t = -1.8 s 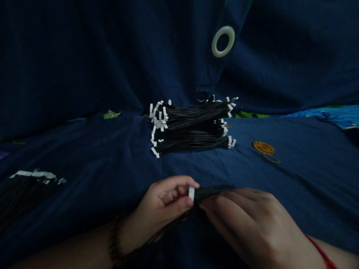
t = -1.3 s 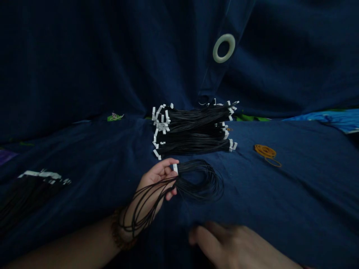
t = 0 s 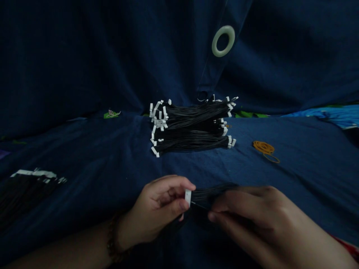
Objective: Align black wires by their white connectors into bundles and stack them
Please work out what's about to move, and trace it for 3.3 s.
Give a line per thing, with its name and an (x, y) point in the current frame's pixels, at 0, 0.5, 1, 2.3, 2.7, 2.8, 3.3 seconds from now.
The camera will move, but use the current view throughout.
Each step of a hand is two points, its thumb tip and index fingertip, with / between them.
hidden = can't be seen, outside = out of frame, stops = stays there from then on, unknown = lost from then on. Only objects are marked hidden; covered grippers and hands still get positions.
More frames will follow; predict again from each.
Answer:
black wire harness with white connectors: (203, 197) (204, 193) (205, 196) (194, 181) outside hidden (275, 178)
left hand: (189, 202)/(194, 189) (190, 199)/(195, 187) (190, 199)/(199, 188) (144, 152)/(157, 136) outside/(210, 265) outside (234, 194)/(213, 190)
right hand: (224, 211)/(211, 222) (223, 209)/(216, 222) (223, 207)/(215, 220) (225, 176)/(197, 170) unknown

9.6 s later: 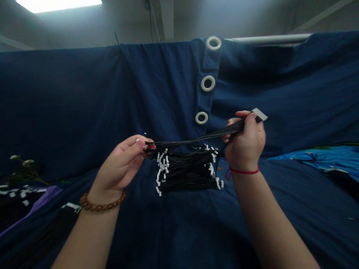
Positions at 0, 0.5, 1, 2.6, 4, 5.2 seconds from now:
black wire harness with white connectors: (202, 138) (212, 139) (189, 133) (193, 144) (171, 145) (170, 161)
left hand: (149, 142)/(151, 144) (162, 166)/(166, 160) unknown
right hand: (255, 111)/(242, 115) (263, 108)/(247, 111) (236, 112)/(224, 115) (209, 131)/(208, 132) (194, 141)/(194, 139) (187, 153)/(184, 145)

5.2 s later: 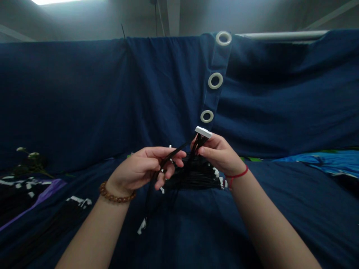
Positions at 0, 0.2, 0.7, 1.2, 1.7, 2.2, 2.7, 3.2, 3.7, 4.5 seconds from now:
black wire harness with white connectors: (178, 158) (178, 165) (181, 178) (173, 167) (172, 177) (179, 181) (172, 173) (162, 158) (139, 148) (114, 142)
left hand: (159, 173)/(181, 157) (163, 175)/(183, 163) (190, 163)/(183, 156) (181, 153)/(181, 153) (184, 159)/(188, 160) (187, 162)/(188, 160) (182, 155)/(180, 156) (153, 131)/(155, 137) (114, 119)/(122, 126) (73, 120)/(97, 124)
right hand: (196, 151)/(193, 143) (194, 152)/(192, 143) (182, 154)/(181, 145) (184, 149)/(186, 151) (185, 153)/(186, 152) (184, 150)/(186, 148) (191, 146)/(189, 147) (185, 151)/(185, 154) (192, 150)/(185, 146) (193, 169)/(187, 150)

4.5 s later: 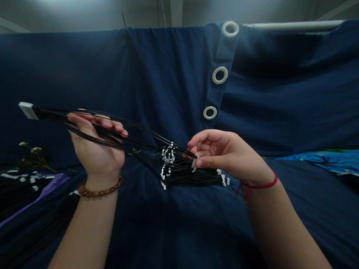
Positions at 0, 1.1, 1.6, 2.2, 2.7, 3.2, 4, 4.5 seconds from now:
black wire harness with white connectors: (115, 136) (183, 178) (179, 181) (175, 161) (179, 165) (182, 151) (188, 161) (169, 161)
left hand: (73, 113)/(97, 117) (187, 152)/(185, 161) (185, 159)/(178, 174) (187, 159)/(185, 136) (191, 184)/(190, 136) (181, 195)/(183, 140) (181, 160)/(195, 158) (177, 140)/(171, 142)
right hand: (198, 166)/(192, 146) (185, 152)/(184, 151) (188, 145)/(187, 144) (178, 165)/(177, 163) (176, 155)/(172, 158) (198, 139)/(193, 135) (188, 149)/(184, 155) (174, 149)/(173, 153)

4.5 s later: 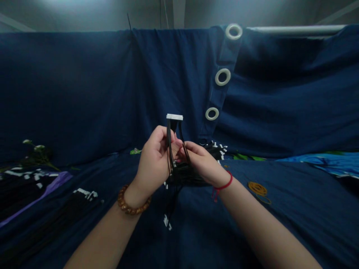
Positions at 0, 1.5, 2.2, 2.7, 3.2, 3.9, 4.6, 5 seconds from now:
black wire harness with white connectors: (175, 161) (195, 193) (203, 178) (195, 217) (195, 227) (191, 239) stops
left hand: (183, 140)/(177, 142) (202, 163)/(204, 168) (211, 182)/(210, 192) (216, 259)/outside (205, 260)/(203, 251) (188, 216)/(183, 206) (186, 214)/(181, 213) (184, 213)/(179, 212)
right hand: (180, 149)/(178, 153) (212, 154)/(211, 151) (207, 149)/(209, 151) (191, 175)/(189, 175) (185, 196)/(184, 196) (184, 200)/(186, 202) (185, 199)/(185, 203) (187, 203)/(184, 205)

